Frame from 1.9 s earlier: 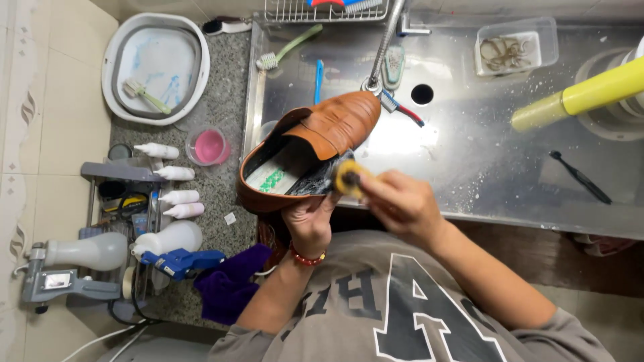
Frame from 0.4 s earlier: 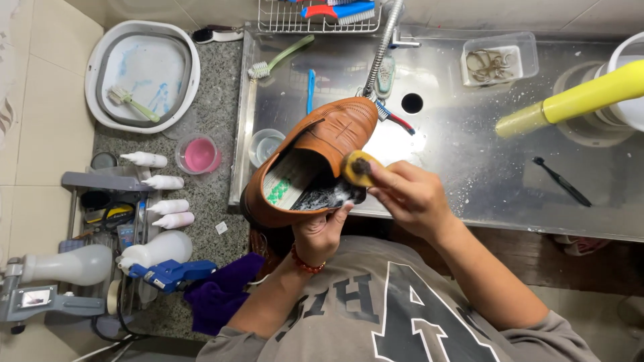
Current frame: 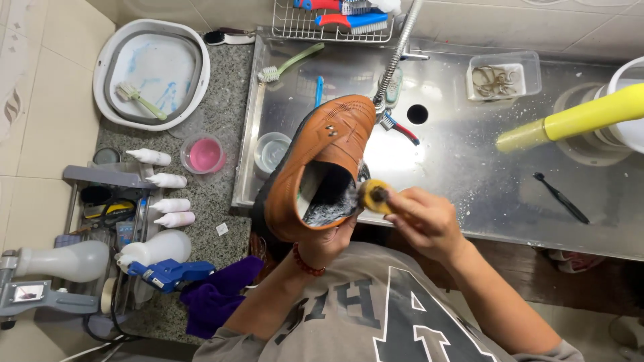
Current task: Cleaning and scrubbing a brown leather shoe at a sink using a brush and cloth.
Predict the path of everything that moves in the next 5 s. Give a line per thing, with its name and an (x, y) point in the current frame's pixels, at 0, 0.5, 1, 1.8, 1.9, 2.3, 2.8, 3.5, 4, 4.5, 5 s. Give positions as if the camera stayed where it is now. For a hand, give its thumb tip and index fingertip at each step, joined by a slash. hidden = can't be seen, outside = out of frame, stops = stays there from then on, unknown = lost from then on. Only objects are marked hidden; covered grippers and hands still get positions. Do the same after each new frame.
brown leather shoe: (318, 166) (333, 167) (317, 162) (323, 192) (328, 183) (314, 171) (304, 171) (320, 183) (325, 173) (320, 166) (343, 164)
wooden shoe brush: (380, 198) (366, 181) (395, 181) (402, 162) (399, 155) (385, 185) (361, 166) (355, 173) (376, 198) (377, 195) (373, 187)
left hand: (356, 209)/(361, 198) (355, 204)/(354, 186) (351, 203)/(345, 186) (271, 195)/(323, 162) (280, 193)/(329, 161) (287, 193)/(319, 175) (270, 198)/(301, 168) (283, 169)/(316, 157) (291, 178)/(318, 174) (289, 200)/(313, 162) (325, 209)/(321, 156)
right hand: (391, 215)/(388, 192) (375, 202)/(373, 183) (393, 204)/(390, 178) (380, 190)/(381, 162) (379, 178)/(379, 156) (382, 195)/(390, 165) (366, 183)/(378, 150) (362, 192)/(360, 163) (380, 219)/(390, 204) (388, 217)/(388, 203) (369, 233)/(374, 223)

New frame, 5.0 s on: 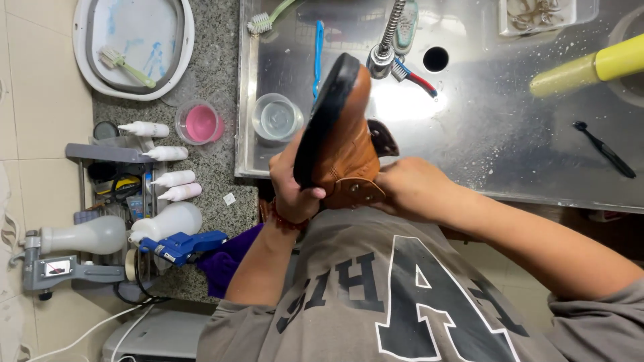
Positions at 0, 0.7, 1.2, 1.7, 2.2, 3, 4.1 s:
brown leather shoe: (340, 136) (309, 113) (324, 123) (304, 111) (315, 127) (327, 137) (302, 137)
wooden shoe brush: (375, 160) (370, 147) (353, 189) (361, 161) (366, 136) (366, 147) (380, 149)
left hand: (321, 191)/(316, 125) (279, 146)/(290, 114) (311, 162)/(301, 108) (277, 150)/(279, 119) (275, 136)/(299, 117) (281, 135)/(309, 118) (267, 159)/(291, 133)
right hand: (375, 204)/(380, 192) (376, 167)/(383, 149) (362, 183)/(372, 187) (367, 180)/(381, 167) (373, 156)/(381, 141) (364, 166)/(380, 159) (377, 160)/(392, 144)

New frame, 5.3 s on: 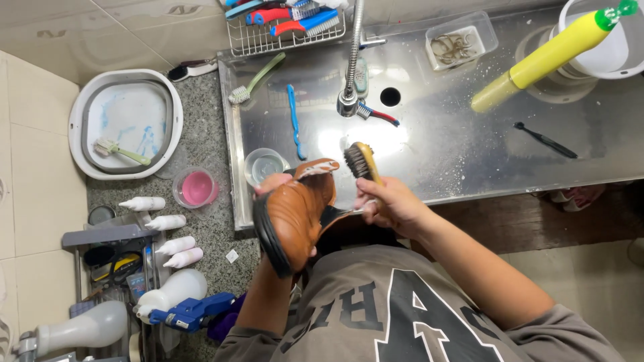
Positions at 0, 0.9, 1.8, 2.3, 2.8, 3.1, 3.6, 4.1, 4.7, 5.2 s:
brown leather shoe: (295, 216) (339, 212) (354, 203) (408, 179) (448, 208) (461, 210) (509, 194) (497, 159) (479, 123) (521, 186)
wooden shoe brush: (363, 169) (388, 132) (384, 154) (460, 189) (524, 219) (540, 223) (568, 213) (571, 181) (582, 178) (593, 222)
left hand: (294, 213)/(271, 199) (319, 202)/(342, 188) (332, 179)/(362, 176) (410, 162)/(417, 160) (460, 187)/(463, 182) (474, 188)/(476, 185) (529, 168)/(535, 188) (518, 131)/(521, 158) (487, 96)/(499, 122) (524, 169)/(539, 159)
right hand: (363, 183)/(362, 196) (376, 169)/(377, 157) (397, 178)/(390, 165) (458, 209)/(465, 190) (521, 242)/(533, 212) (536, 242)/(546, 222) (562, 227)/(584, 201) (552, 203)/(587, 176) (561, 194)/(588, 191) (592, 243)/(565, 214)

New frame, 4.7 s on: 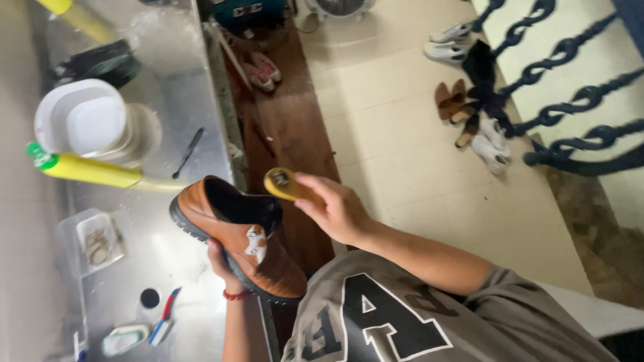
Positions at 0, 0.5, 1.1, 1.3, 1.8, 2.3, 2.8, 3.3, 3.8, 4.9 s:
brown leather shoe: (240, 238) (297, 223) (320, 220) (320, 224) (316, 243) (322, 240) (294, 255) (296, 292) (331, 258) (394, 246)
wooden shoe brush: (288, 187) (326, 195) (331, 187) (335, 179) (345, 210) (335, 188) (325, 210) (312, 234) (323, 223) (372, 198)
left hand: (212, 244)/(239, 213) (281, 237)/(272, 197) (289, 227)/(303, 194) (288, 229)/(307, 193) (282, 239)/(305, 206) (288, 239)/(294, 204) (259, 259)/(271, 225) (267, 318)/(264, 280) (315, 290)/(305, 248) (374, 283)/(356, 242)
right hand: (303, 204)/(300, 180) (345, 209)/(321, 207) (366, 192)/(350, 181) (365, 182)/(361, 176) (373, 205)/(371, 200) (364, 191)/(368, 189) (344, 214)/(328, 198) (331, 234)/(317, 221) (348, 223)/(324, 211) (396, 197)/(373, 193)

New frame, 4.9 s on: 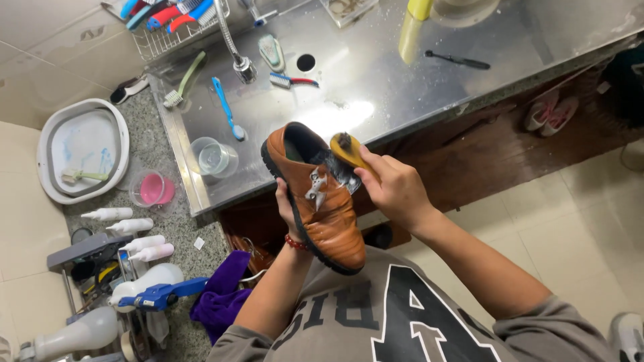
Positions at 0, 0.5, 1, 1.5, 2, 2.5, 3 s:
brown leather shoe: (314, 198) (293, 181) (261, 167) (235, 155) (237, 154) (244, 157) (262, 155)
wooden shoe brush: (349, 152) (326, 159) (263, 97) (237, 109) (234, 99) (262, 96) (267, 95)
left hand: (276, 181)/(311, 161) (260, 157)/(296, 143) (236, 134)/(269, 129) (218, 124)/(244, 121) (215, 125)/(245, 120) (235, 122)/(261, 124) (241, 122)/(270, 117)
right hand: (356, 177)/(355, 152) (337, 173)/(334, 149) (277, 116)/(261, 105) (246, 123)/(244, 114) (248, 109)/(242, 101) (277, 101)/(259, 102) (280, 100)/(273, 95)

